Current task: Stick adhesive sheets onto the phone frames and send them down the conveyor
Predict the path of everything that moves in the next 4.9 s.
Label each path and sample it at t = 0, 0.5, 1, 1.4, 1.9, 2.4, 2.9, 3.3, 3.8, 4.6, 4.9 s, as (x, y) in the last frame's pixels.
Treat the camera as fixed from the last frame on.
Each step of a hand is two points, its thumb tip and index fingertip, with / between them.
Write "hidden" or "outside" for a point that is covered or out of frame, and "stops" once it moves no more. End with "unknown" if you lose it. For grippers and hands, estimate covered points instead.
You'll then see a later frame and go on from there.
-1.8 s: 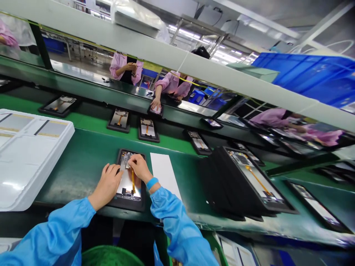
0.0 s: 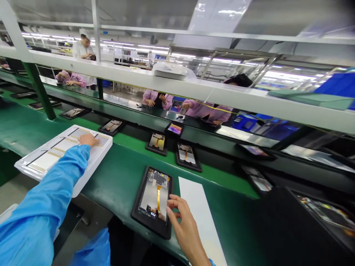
flat white square pad with adhesive strips: (100, 139) (119, 151) (156, 215) (162, 223) (165, 227) (174, 251) outside (170, 250) (135, 207) (156, 199) (156, 199)
tan adhesive backing strips: hidden hidden (169, 215) (174, 225) (167, 232) (176, 239) hidden hidden hidden hidden hidden
left hand: (103, 140)/(92, 138) (116, 150)/(113, 143) (157, 203)/(157, 201) (169, 220)/(169, 214) (167, 215)/(168, 205) (170, 220)/(179, 222) (183, 237)/(198, 248) (163, 233)/(162, 217) (133, 196)/(132, 189) (155, 191)/(153, 183) (155, 191)/(153, 184)
right hand: (170, 208)/(167, 206) (174, 219)/(171, 213) (177, 244)/(167, 226) (178, 247)/(171, 246) (173, 254)/(163, 243) (195, 254)/(190, 254) outside (180, 260)/(174, 235) (164, 209)/(159, 208) (175, 192)/(172, 189) (176, 198)/(172, 194)

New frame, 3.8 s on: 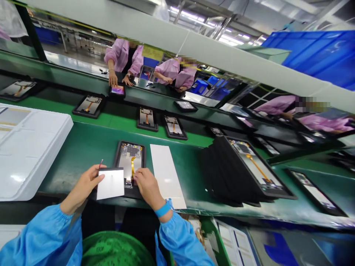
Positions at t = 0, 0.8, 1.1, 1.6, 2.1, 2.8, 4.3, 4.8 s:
black tablet frame with orange ribbon cable: (130, 168) (130, 168) (130, 168) (130, 168) (130, 168) (142, 119) (151, 121) (151, 121)
flat white square pad with adhesive strips: (110, 183) (132, 168) (131, 169) (130, 169) (129, 169) (140, 120) hidden hidden
left hand: (106, 175)/(106, 167) (130, 162)/(128, 155) (130, 162)/(127, 156) (127, 162)/(124, 158) (123, 162)/(117, 152) (138, 113)/(134, 111) (157, 194)/(162, 187) (157, 194)/(161, 188)
right hand: (139, 175)/(135, 176) (148, 158)/(145, 157) (149, 163)/(145, 160) (139, 176)/(137, 170) (139, 176)/(138, 168) (182, 168)/(180, 163) (165, 184)/(163, 181) (167, 187)/(162, 181)

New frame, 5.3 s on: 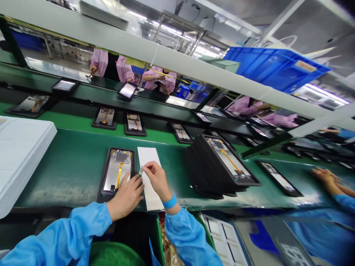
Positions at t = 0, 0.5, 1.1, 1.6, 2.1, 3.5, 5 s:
flat white square pad with adhesive strips: hidden hidden outside outside outside (126, 193) (133, 210)
small clear tape piece: (141, 171) (117, 161) (115, 158) hidden hidden hidden hidden
left hand: (140, 195)/(145, 186) (109, 173)/(115, 169) (118, 170)/(119, 160) outside outside (127, 183)/(129, 177) (124, 197)/(126, 187)
right hand: (143, 167)/(145, 167) (119, 158)/(121, 156) (120, 157)/(121, 156) (126, 158)/(128, 154) (128, 172)/(128, 170) (138, 206)/(132, 204) (142, 209)/(137, 196)

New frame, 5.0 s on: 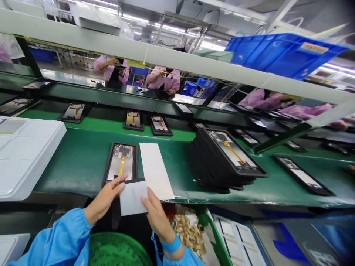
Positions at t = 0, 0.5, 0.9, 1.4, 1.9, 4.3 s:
flat white square pad with adhesive strips: (134, 197) (98, 179) (99, 170) (121, 167) (122, 168) (135, 119)
left hand: (125, 184)/(127, 177) (92, 167)/(91, 165) (96, 160)/(93, 159) (118, 158)/(115, 156) (119, 157)/(117, 155) unknown
right hand: (142, 195)/(137, 185) (123, 161)/(121, 161) (126, 160)/(123, 161) (132, 155)/(131, 151) (134, 168)/(130, 165) (159, 167)/(157, 162)

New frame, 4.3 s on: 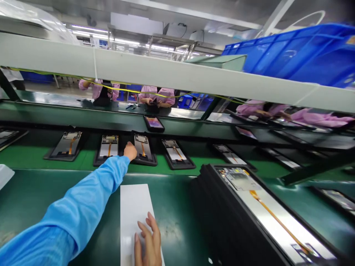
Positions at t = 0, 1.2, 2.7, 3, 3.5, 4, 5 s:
right hand: (139, 236)/(137, 225) (128, 263)/(123, 254) (82, 208)/(80, 213) (85, 204)/(85, 201) (85, 199)/(89, 197) (57, 240)/(56, 236) outside

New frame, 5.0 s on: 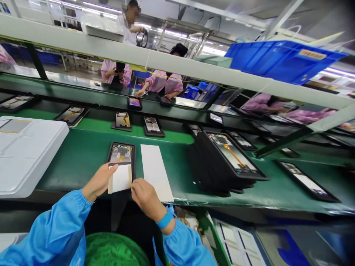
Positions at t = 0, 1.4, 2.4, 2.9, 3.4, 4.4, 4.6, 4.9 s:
flat white square pad with adhesive strips: (120, 178) (137, 198) (102, 186) (108, 174) (121, 166) stops
left hand: (121, 166)/(125, 163) (133, 177)/(142, 182) (92, 175)/(95, 173) (103, 162)/(105, 161) (118, 156)/(117, 156) (116, 156)/(115, 156) stops
right hand: (135, 187)/(132, 192) (196, 232)/(195, 231) (123, 178)/(125, 164) (127, 153)/(125, 150) (138, 154)/(136, 152) (126, 171)/(124, 165) stops

